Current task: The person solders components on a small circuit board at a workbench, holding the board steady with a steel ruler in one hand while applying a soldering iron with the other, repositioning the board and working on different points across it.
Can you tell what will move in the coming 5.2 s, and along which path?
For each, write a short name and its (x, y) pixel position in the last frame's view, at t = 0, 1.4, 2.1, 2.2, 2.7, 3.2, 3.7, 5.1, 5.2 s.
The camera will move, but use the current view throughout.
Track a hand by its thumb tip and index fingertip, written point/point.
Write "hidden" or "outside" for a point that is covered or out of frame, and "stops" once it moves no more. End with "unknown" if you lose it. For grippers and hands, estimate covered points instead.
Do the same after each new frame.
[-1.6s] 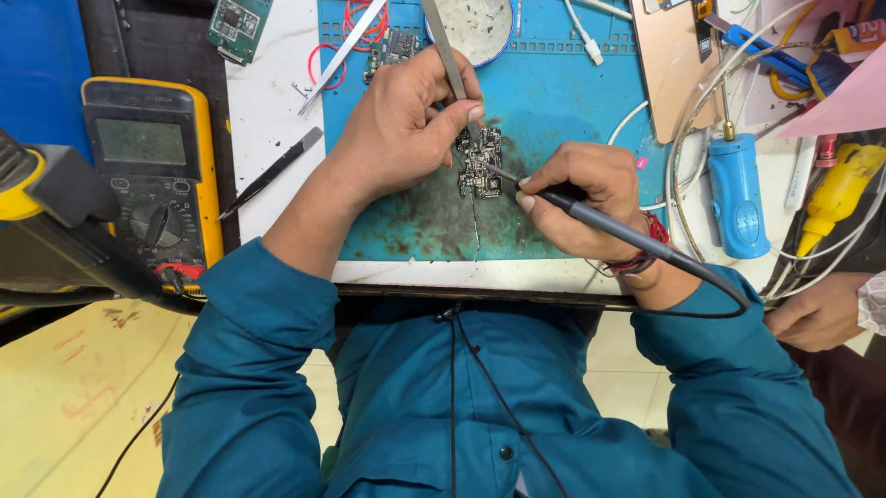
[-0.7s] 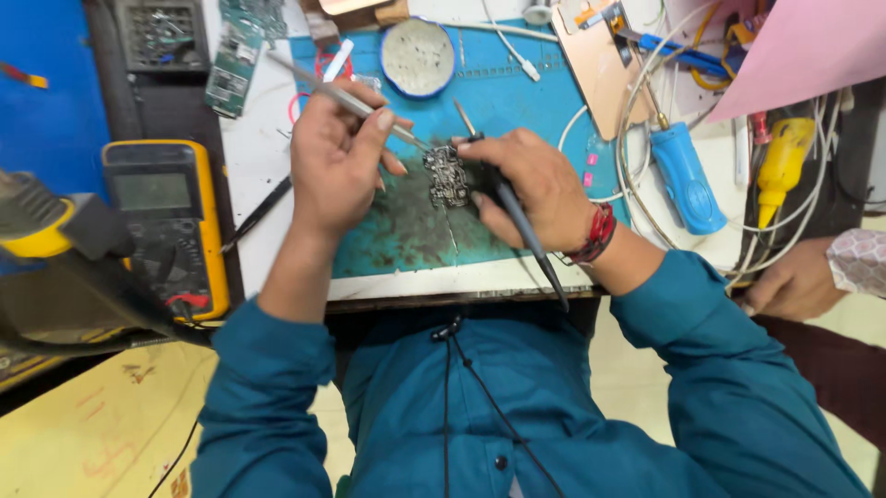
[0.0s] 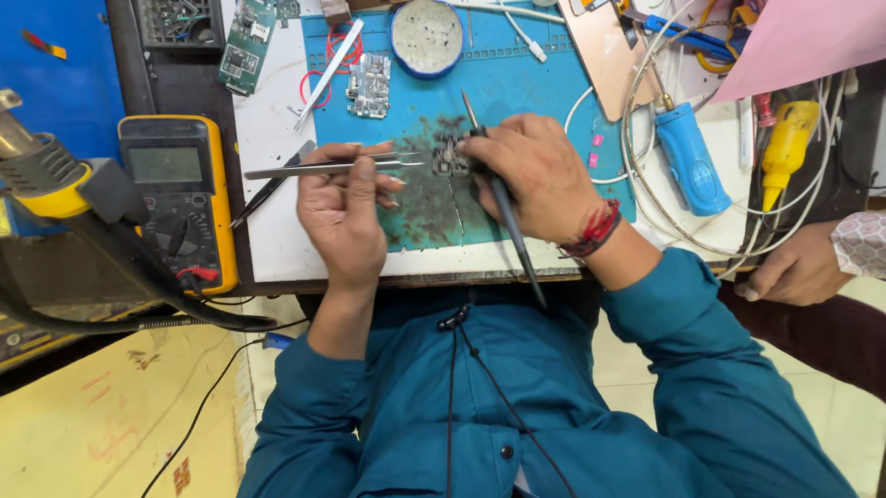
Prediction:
small black circuit board: (451, 155) (471, 176) stops
grey soldering iron: (507, 208) (569, 258) (569, 259) (569, 259) (566, 259) (556, 257) (555, 255) (561, 255) (563, 255)
flat steel tweezers: (332, 167) (406, 178) (403, 176) (402, 176) (401, 176) (393, 177) (391, 179) (397, 181) (400, 180)
left hand: (364, 163)/(354, 151) (443, 174)/(438, 168) (442, 172)/(437, 168) (442, 172)/(437, 168) (438, 174)/(433, 168) stops
right hand: (482, 180)/(464, 143) (503, 210)/(509, 207) (500, 210)/(510, 207) (500, 209)/(510, 206) (497, 208)/(506, 205) (491, 208)/(498, 203) (489, 209)/(495, 202) (494, 207)/(501, 204) (496, 207)/(503, 204)

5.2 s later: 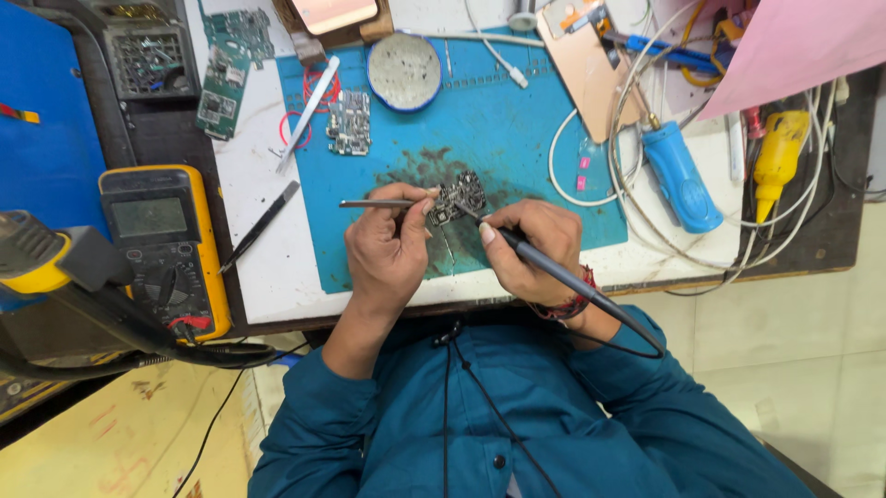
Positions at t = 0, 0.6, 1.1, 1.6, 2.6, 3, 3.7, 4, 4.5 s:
grey soldering iron: (556, 271) (556, 271) (561, 270) (560, 275) (563, 278) (562, 278) (529, 255) (574, 265) (565, 273)
right hand: (487, 225)/(494, 223) (486, 225)/(493, 222) (492, 223)/(498, 220) (491, 229)/(498, 226) (494, 233)/(502, 230) (496, 234)/(502, 231) (490, 220)/(519, 182) (502, 219)/(508, 209) (487, 228)/(491, 222)

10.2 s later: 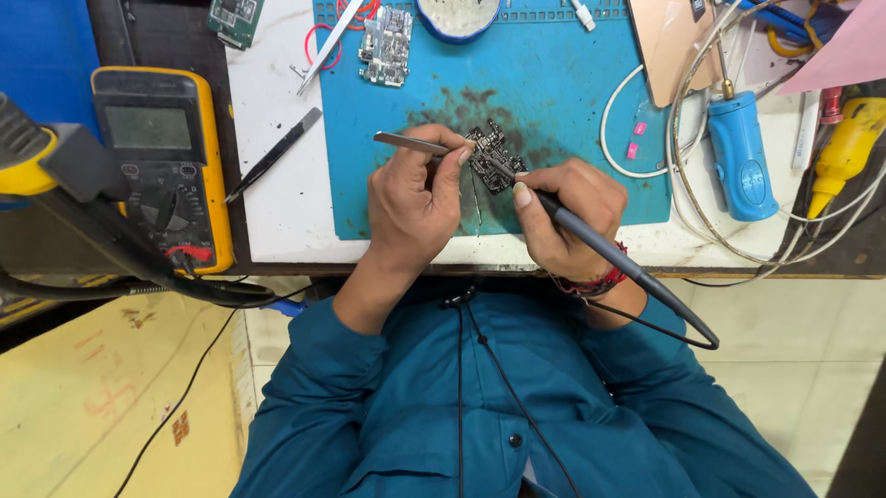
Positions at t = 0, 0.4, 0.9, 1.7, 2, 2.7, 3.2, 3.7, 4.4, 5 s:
small black circuit board: (494, 158) (492, 160) (488, 162) (487, 162) (488, 159) (470, 165) (471, 171) (479, 168) stops
grey soldering iron: (598, 243) (595, 250) (592, 254) (601, 251) (547, 225) (517, 219) (522, 217) (585, 234) (608, 251) (604, 248)
flat steel tweezers: (422, 147) (415, 149) (408, 152) (392, 184) (653, 370) hidden hidden (362, 230) (409, 175) (418, 176)
left hand: (464, 147)/(456, 140) (460, 149)/(453, 141) (455, 151)/(448, 144) (437, 194)/(456, 204) (592, 402)/(581, 467) (647, 409)/(680, 445) (566, 382)/(605, 420) (398, 202)/(393, 181) (452, 174)/(447, 165) (456, 174)/(451, 165)
right hand: (523, 183)/(526, 178) (516, 189)/(522, 182) (515, 193)/(522, 189) (525, 188)/(528, 178) (505, 179)/(525, 140) (494, 196)/(493, 146) (503, 186)/(501, 150) (531, 183)/(549, 162) (536, 195)/(543, 198) (529, 192)/(535, 198)

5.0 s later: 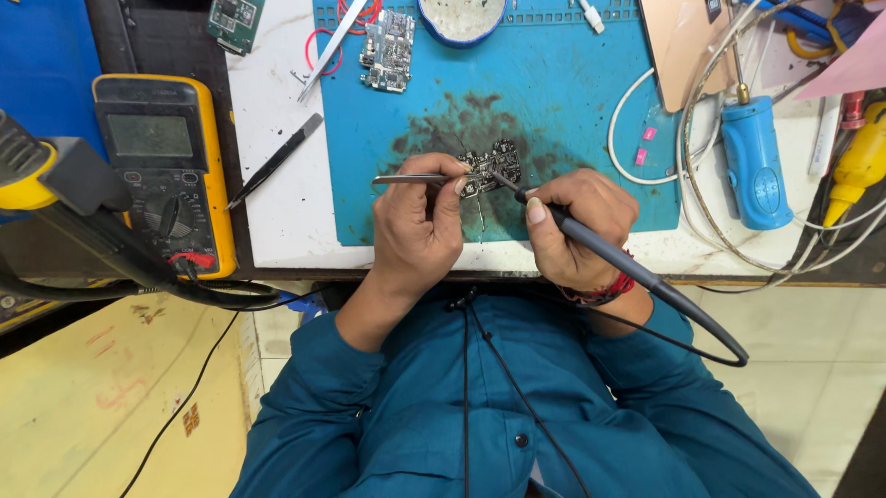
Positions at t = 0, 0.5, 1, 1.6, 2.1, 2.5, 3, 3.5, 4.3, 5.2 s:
grey soldering iron: (609, 253) (606, 256) (603, 260) (569, 256) (541, 225) (605, 262) (595, 266) (596, 264) (599, 262) (596, 270)
right hand: (534, 195)/(540, 202) (531, 197)/(541, 201) (529, 202)/(538, 204) (522, 194)/(522, 175) (497, 207)/(532, 154) (536, 204)/(542, 200) (523, 203)/(533, 201) (524, 205)/(533, 201) (527, 200)/(537, 198) (523, 207)/(532, 203)

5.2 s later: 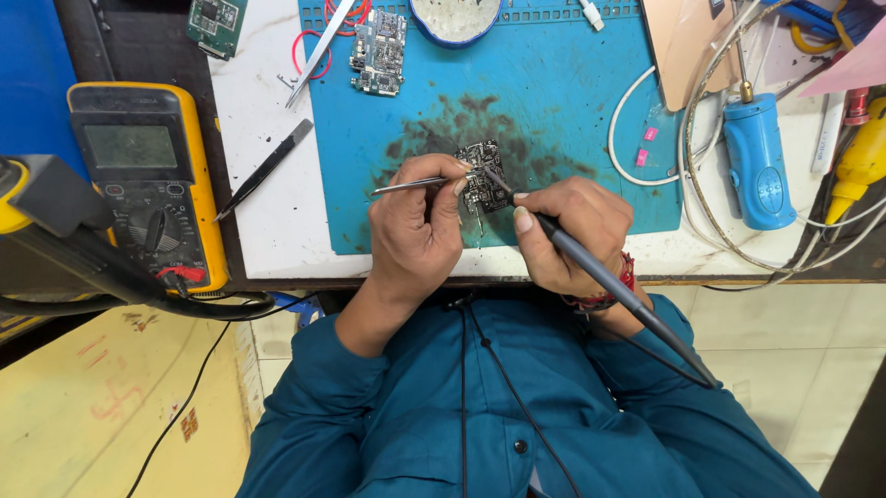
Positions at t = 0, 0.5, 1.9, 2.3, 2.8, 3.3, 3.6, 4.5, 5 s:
grey soldering iron: (595, 271) (594, 271) (595, 272) (593, 271) (594, 267) (603, 257) (599, 251) (607, 258) (593, 264)
flat steel tweezers: (419, 184) (418, 184) (418, 183) (417, 183) (418, 181) (412, 170) (340, 167) (393, 165) (406, 168)
left hand: (456, 176)/(456, 167) (455, 176)/(455, 167) (453, 177)/(452, 168) (448, 183)/(447, 175) (303, 167)/(310, 154) (304, 172)/(314, 172) (320, 189)/(328, 167) (439, 167)/(433, 155) (447, 166)/(442, 157)
right hand: (521, 207)/(530, 203) (520, 208)/(532, 206) (521, 206)/(530, 204) (520, 205)/(528, 203) (523, 204)/(531, 199) (530, 193)/(533, 183) (530, 191)/(535, 178) (529, 200)/(539, 202) (519, 200)/(530, 203)

